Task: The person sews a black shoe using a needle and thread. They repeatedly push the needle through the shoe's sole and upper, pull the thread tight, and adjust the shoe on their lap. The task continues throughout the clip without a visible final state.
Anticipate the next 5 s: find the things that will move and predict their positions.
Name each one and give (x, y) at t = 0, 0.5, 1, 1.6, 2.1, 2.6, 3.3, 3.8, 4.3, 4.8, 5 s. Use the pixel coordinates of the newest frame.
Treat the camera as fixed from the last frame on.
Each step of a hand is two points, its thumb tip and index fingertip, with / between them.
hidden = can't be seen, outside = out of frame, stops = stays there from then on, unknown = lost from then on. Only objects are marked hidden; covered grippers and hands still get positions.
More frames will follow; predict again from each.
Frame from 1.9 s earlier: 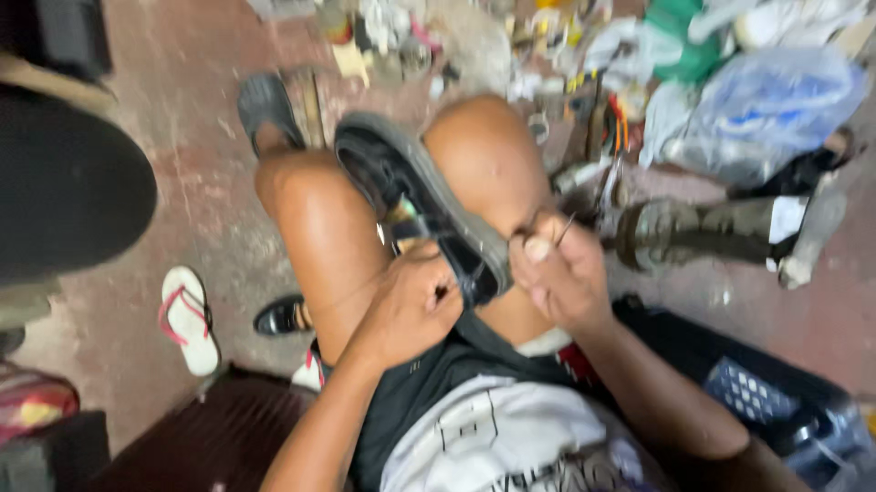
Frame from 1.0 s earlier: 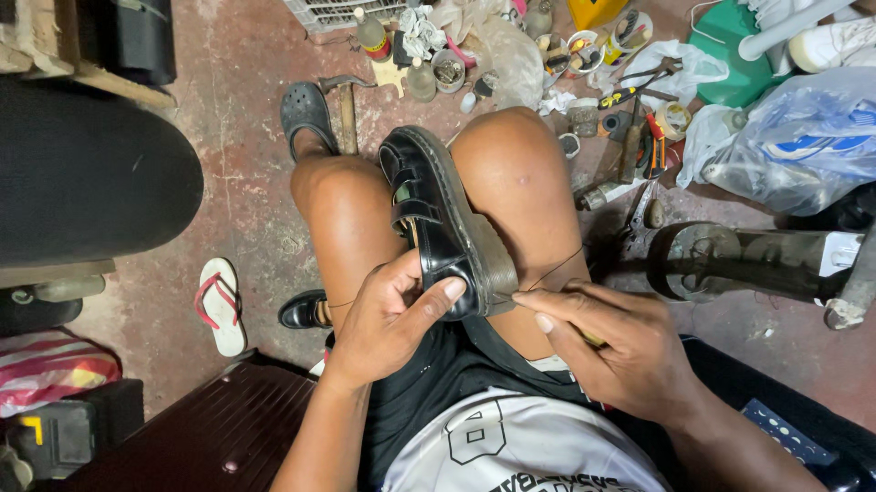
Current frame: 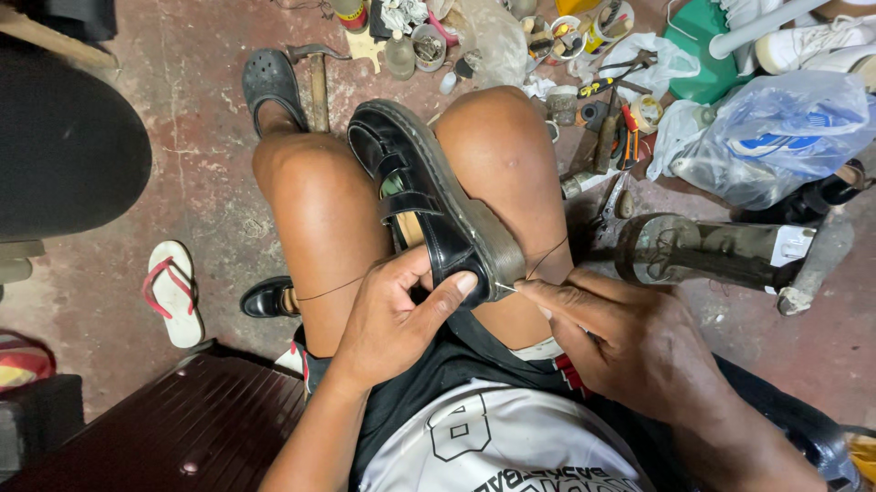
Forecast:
black leather strap shoe: (433, 201) (423, 191) (420, 200) (417, 212) (411, 212) (415, 217) (400, 214) stops
stitching awl: (527, 297) (538, 292) (548, 287) (552, 278) (501, 289) (507, 285) (508, 298) (509, 307) (470, 325) (463, 304) (460, 297)
black thread: (545, 257) (545, 257) (371, 290) (373, 290) (309, 307) (313, 306) (494, 301) (451, 315) (345, 302) (503, 273) (497, 275)
left hand: (470, 282)/(459, 287) (489, 281)/(447, 301) (320, 282)/(325, 293) (351, 308)/(354, 290) (441, 288)/(443, 276) (445, 297)/(455, 282) (450, 344)/(433, 314) (399, 323)/(396, 288) (469, 352)/(422, 249) (482, 349)/(404, 233) (481, 349)/(405, 236)
right hand: (556, 318)/(531, 285) (545, 314)/(536, 292) (523, 286)/(534, 281) (522, 285)/(529, 279) (504, 300)/(504, 279) (507, 299)/(528, 288) (504, 319)/(544, 304) (473, 325)/(488, 269) (449, 339)/(458, 327) (726, 158)/(730, 142) (544, 314)/(518, 281)

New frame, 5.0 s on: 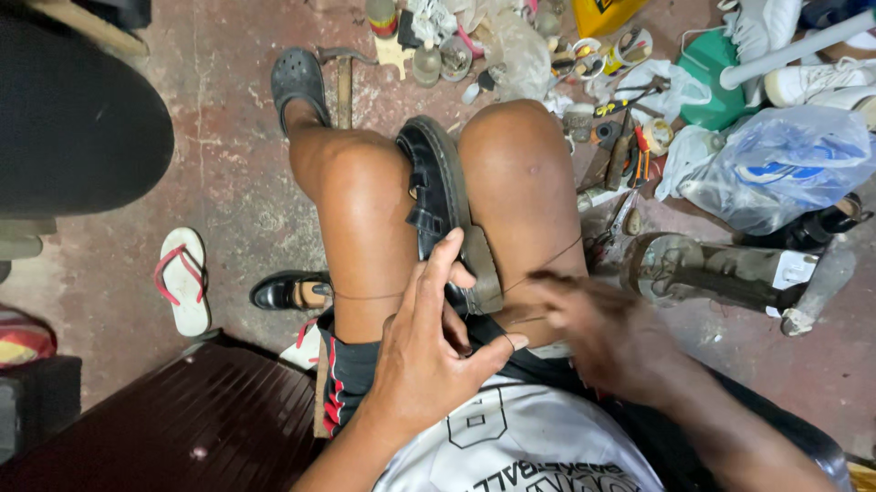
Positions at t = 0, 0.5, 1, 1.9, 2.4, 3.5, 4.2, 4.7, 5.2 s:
black leather strap shoe: (445, 215) (440, 214) (450, 214) (462, 220) (446, 207) (451, 205) (445, 196) (429, 186) (443, 202)
stitching awl: (491, 295) (484, 279) (544, 286) (556, 289) hidden (593, 273) (523, 295) (540, 287) (557, 278)
black thread: (527, 277) (532, 261) (419, 292) (369, 284) (361, 283) (545, 255) (545, 255) (545, 255) (360, 293)
left hand: (515, 344)/(451, 232) (403, 316)/(367, 345) (382, 287)/(384, 264) (465, 294)/(470, 288) (468, 296)/(481, 289) (467, 276)/(469, 264) (475, 285)/(456, 285) (476, 285)/(447, 292) (323, 309)/(304, 284)
right hand: (567, 318)/(544, 284) (466, 324)/(472, 273) (501, 309)/(506, 258) (531, 320)/(552, 286) (484, 266)/(499, 280) (589, 285)/(572, 258) (544, 315)/(520, 284) (481, 292)/(491, 287) (532, 283)/(543, 273)

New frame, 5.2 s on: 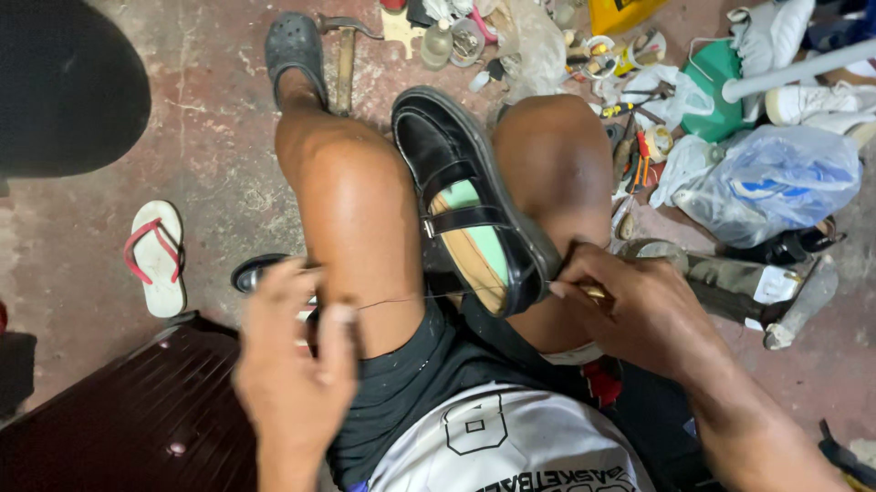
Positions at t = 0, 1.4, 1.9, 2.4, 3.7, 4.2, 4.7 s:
black leather strap shoe: (472, 201) (472, 204) (475, 203) (475, 203) (447, 210) (452, 204) (457, 196)
stitching awl: (586, 290) (548, 295) (625, 301) (576, 353) hidden hidden hidden
black thread: (397, 301) (362, 304) (566, 286) (545, 345) (554, 258) (654, 265) (536, 269)
left hand: (341, 310)/(321, 282) (486, 293)/(489, 284) (444, 294)/(439, 272) (491, 317)/(496, 311) (488, 335)/(439, 256) unknown
right hand: (559, 293)/(571, 283) (552, 298)/(559, 287) (582, 296)/(614, 292) (531, 369)/(541, 322) (690, 196)/(705, 186) (628, 339)/(621, 292) (477, 309)/(488, 270)

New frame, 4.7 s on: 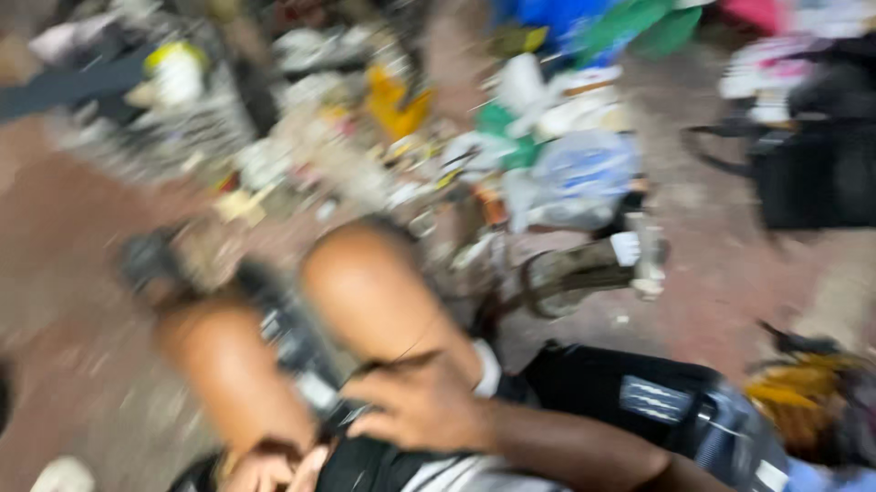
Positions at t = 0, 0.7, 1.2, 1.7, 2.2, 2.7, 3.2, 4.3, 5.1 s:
black leather strap shoe: (290, 342) (299, 352) (315, 347) (300, 348) (269, 339) (292, 346) (293, 343) (274, 337) (280, 353)
stitching awl: hidden (416, 373) (422, 370) (412, 377) (428, 349) (442, 324) (390, 392) hidden (396, 366)
black thread: (363, 373) (223, 461) (242, 451) (228, 446) (217, 455) (237, 451) (237, 451) (237, 451) (268, 432)
right hand: (357, 429)/(353, 388) (391, 413)/(373, 361) (407, 416)/(403, 350) (386, 394)/(401, 405) (318, 373)/(343, 377) (444, 324)/(418, 324) (407, 394)/(382, 382) (368, 405)/(363, 396) (381, 384)/(385, 367)

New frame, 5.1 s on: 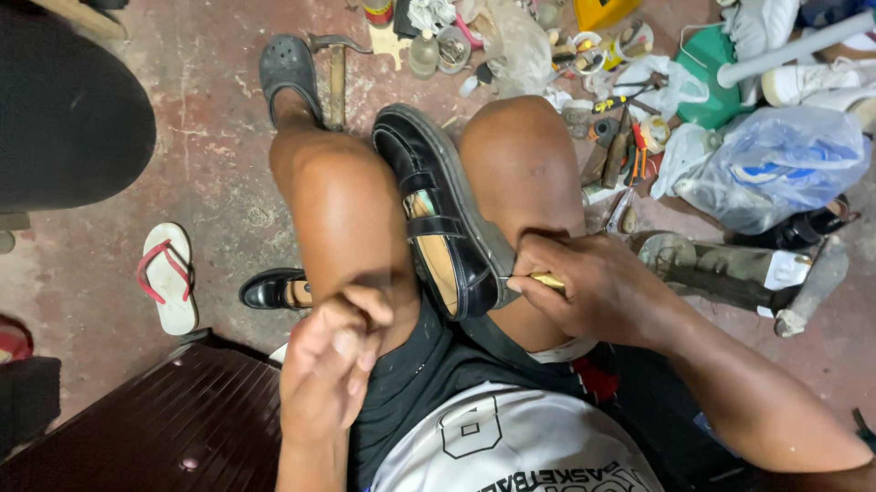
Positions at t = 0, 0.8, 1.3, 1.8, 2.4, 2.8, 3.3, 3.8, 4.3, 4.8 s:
stitching awl: (541, 279) (569, 272) (588, 267) (535, 293) (572, 314) (563, 312) (554, 310) (548, 304) (542, 297) (565, 283)
black thread: (397, 280) (338, 310) (524, 272) (509, 292) (512, 314) (514, 315) (503, 327) (518, 231) (497, 284) (350, 298)
left hand: (366, 327)/(374, 328) (447, 293)/(456, 279) (416, 292)/(417, 277) (482, 304)/(486, 289) (494, 326)/(476, 241) (448, 297)/(428, 245) (503, 333)/(481, 242) (503, 333)/(423, 217) (416, 304)/(414, 252) (481, 297)/(499, 242)
right hand: (517, 288)/(528, 274) (530, 296)/(521, 278) (545, 276)/(597, 268) (523, 310)/(539, 282) (534, 332)/(535, 324) (539, 296)/(528, 281) (526, 330)/(529, 308) (735, 137)/(747, 125) (527, 309)/(509, 267) (506, 321)/(525, 245)

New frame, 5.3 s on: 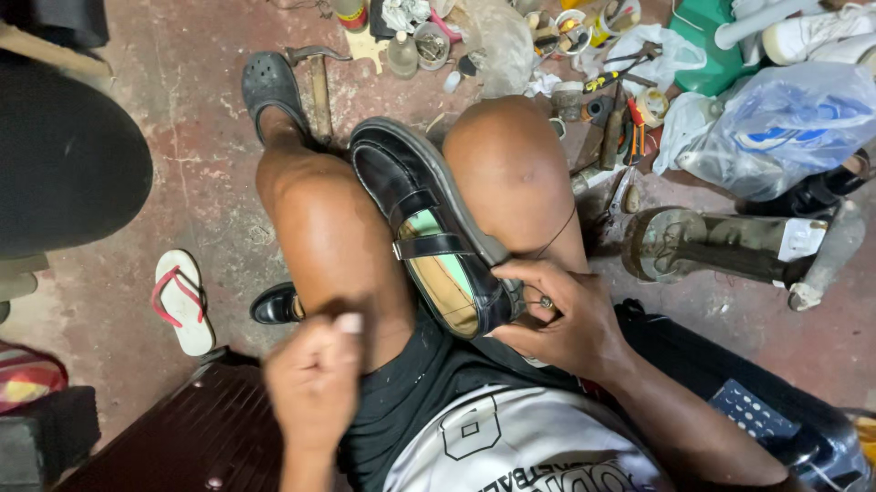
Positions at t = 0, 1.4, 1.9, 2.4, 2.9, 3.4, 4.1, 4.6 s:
black leather strap shoe: (433, 225) (435, 233) (443, 233) (432, 229) (429, 229) (434, 231) (430, 227) (413, 209)
stitching awl: (541, 302) (533, 307) (550, 309) hidden hidden hidden (507, 309) hidden
black thread: (397, 314) (344, 329) (355, 321) (355, 322) (350, 328) (544, 283) stops
left hand: (346, 323)/(324, 369) (466, 321)/(461, 310) (455, 313)/(443, 318) (476, 327)/(486, 311) (463, 328)/(444, 329) (458, 324)/(426, 335) (462, 323)/(434, 342) (454, 309)/(446, 319)
right hand: (504, 332)/(503, 269) (508, 350)/(514, 262) (518, 340)/(533, 286) (489, 289)/(505, 303) (483, 276)/(501, 297) (616, 270)/(585, 253) (540, 346)/(512, 303) (490, 319)/(475, 301)

